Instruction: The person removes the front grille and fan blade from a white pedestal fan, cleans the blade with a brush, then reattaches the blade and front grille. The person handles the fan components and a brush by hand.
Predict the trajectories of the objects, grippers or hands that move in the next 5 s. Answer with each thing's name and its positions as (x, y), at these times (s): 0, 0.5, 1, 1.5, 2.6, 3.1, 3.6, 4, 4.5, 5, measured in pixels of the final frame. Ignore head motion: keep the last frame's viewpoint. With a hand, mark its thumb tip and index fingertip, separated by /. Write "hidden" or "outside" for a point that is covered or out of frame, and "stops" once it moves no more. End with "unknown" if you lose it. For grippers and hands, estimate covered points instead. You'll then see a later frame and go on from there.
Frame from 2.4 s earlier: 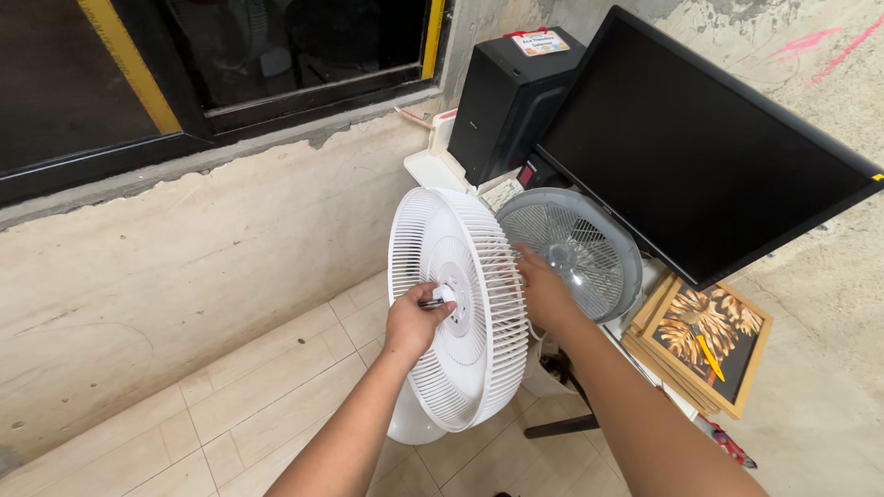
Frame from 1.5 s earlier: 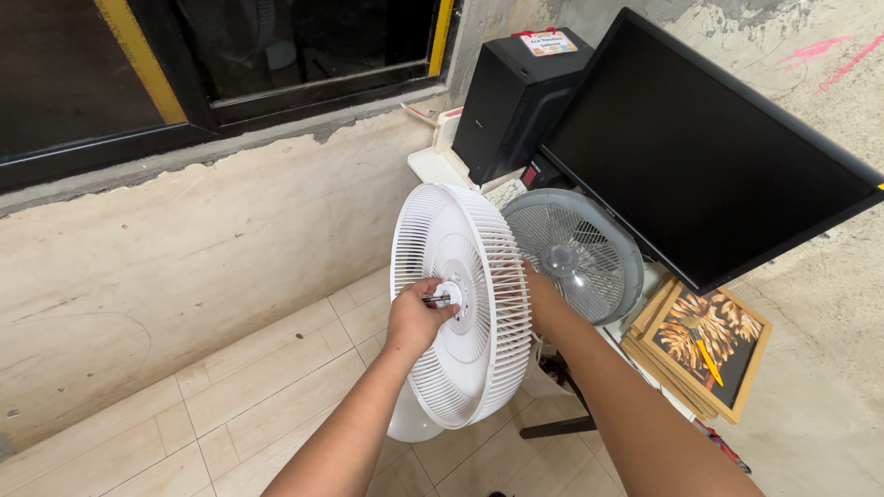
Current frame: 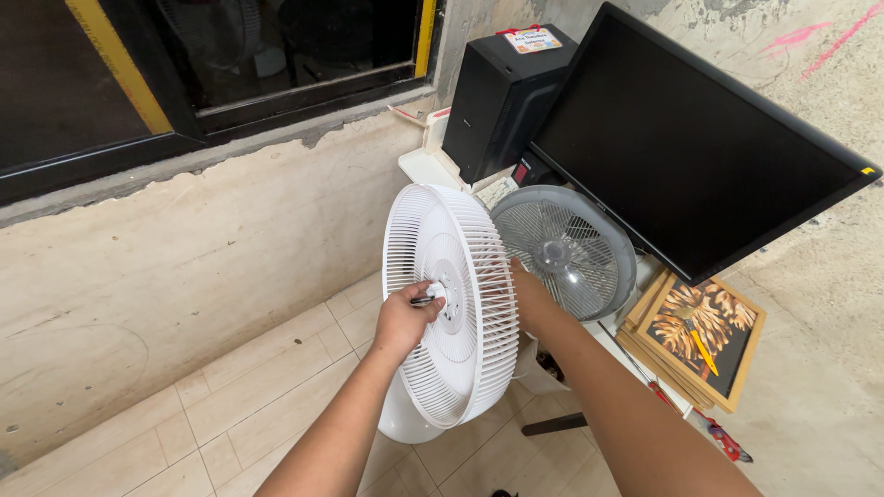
right hand: (478, 293)/(478, 269) (480, 298)/(477, 270) (513, 234)/(507, 227) (440, 291)/(441, 233) (464, 264)/(458, 227) stops

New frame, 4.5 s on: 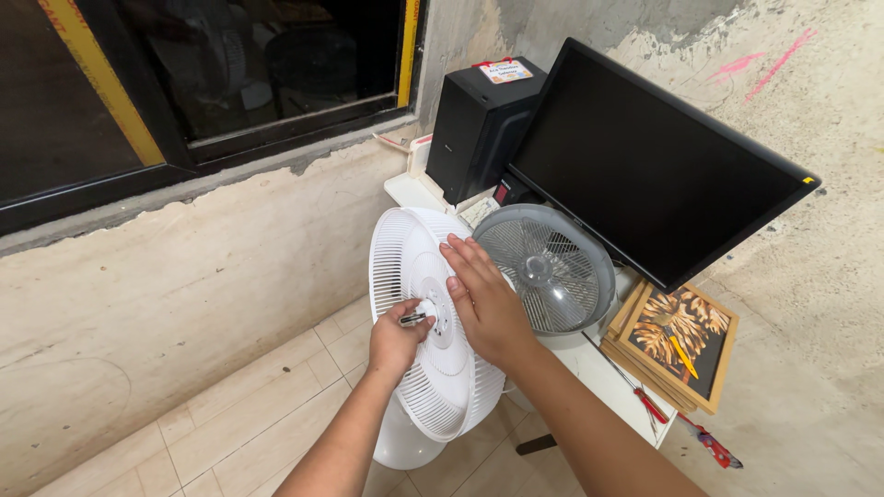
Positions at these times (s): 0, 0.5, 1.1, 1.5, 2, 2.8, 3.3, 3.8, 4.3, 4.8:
left hand: (434, 319)/(419, 303) (432, 319)/(418, 307) (432, 317)/(418, 306) (433, 323)/(419, 306) (430, 335)/(419, 298) (431, 315)/(417, 307) (427, 310)/(419, 314) (419, 300)/(418, 313) (427, 312)/(408, 289) (430, 304)/(430, 302)

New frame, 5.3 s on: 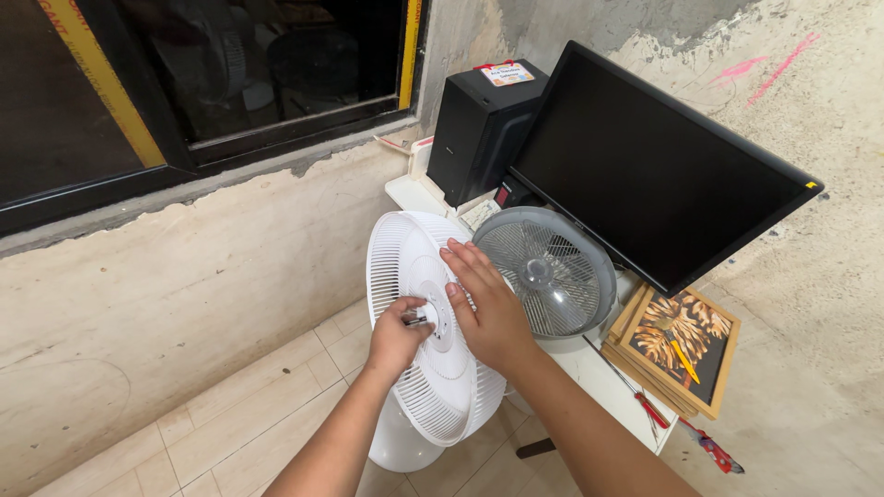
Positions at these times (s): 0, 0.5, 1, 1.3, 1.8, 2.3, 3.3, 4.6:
left hand: (432, 329)/(424, 307) (434, 315)/(422, 305) (425, 303)/(422, 315) (436, 330)/(424, 304) (435, 310)/(424, 306) (432, 306)/(426, 319) (443, 332)/(432, 307) (436, 324)/(422, 306)

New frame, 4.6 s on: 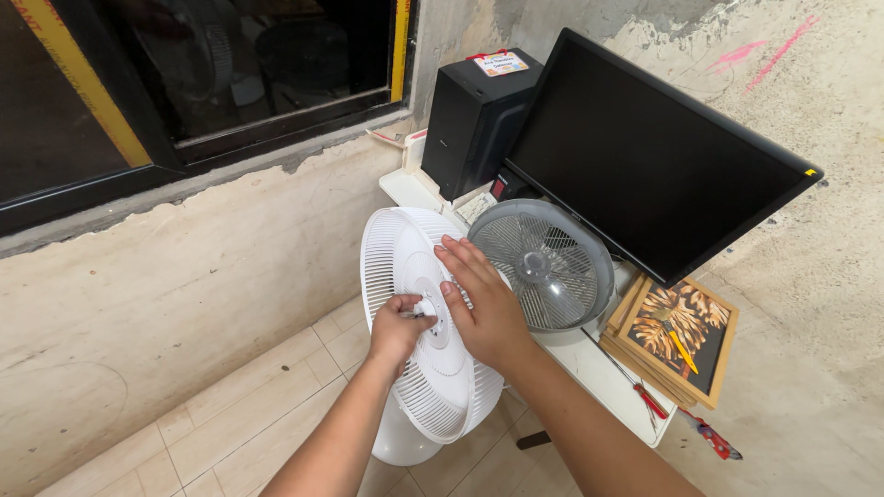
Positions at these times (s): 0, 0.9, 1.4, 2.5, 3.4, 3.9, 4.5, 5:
left hand: (435, 319)/(421, 301) (409, 295)/(405, 300) (434, 321)/(425, 302) (428, 307)/(420, 309) (432, 305)/(415, 290) (434, 322)/(423, 300) (435, 317)/(425, 298) (433, 309)/(426, 305)

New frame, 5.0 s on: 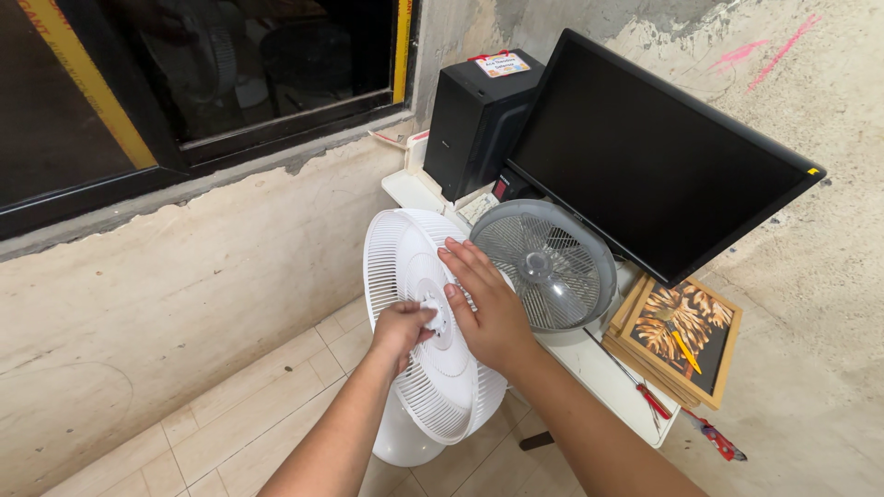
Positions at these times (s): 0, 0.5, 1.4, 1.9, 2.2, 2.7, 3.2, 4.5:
left hand: (435, 309)/(428, 305) (434, 306)/(426, 305) (429, 299)/(428, 314) (436, 327)/(419, 299) (434, 308)/(432, 315) (439, 330)/(425, 303) (426, 302)/(426, 302) (437, 317)/(424, 307)

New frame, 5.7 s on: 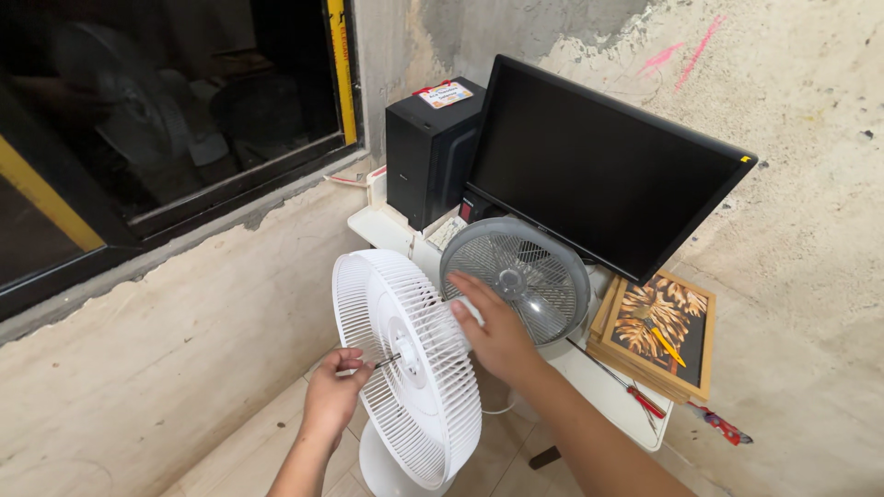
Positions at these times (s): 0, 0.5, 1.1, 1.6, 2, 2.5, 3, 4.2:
clear plastic fan blade: (511, 282) (511, 282) (511, 282) (511, 282) (511, 282) (509, 285) (503, 291) (476, 203)
left hand: (370, 366)/(361, 355) (339, 375)/(340, 369) (349, 365)/(353, 364) (464, 285)/(452, 277) (538, 298)/(525, 285) (506, 311)/(495, 302) (516, 330)/(508, 323) (439, 269)/(409, 266)
right hand: (454, 306)/(450, 279) (500, 361)/(500, 347) (534, 363)/(533, 352) (553, 333)/(550, 318) (556, 331)/(557, 316) (539, 321)/(551, 302) (536, 318)/(535, 316) (580, 236)/(564, 239)

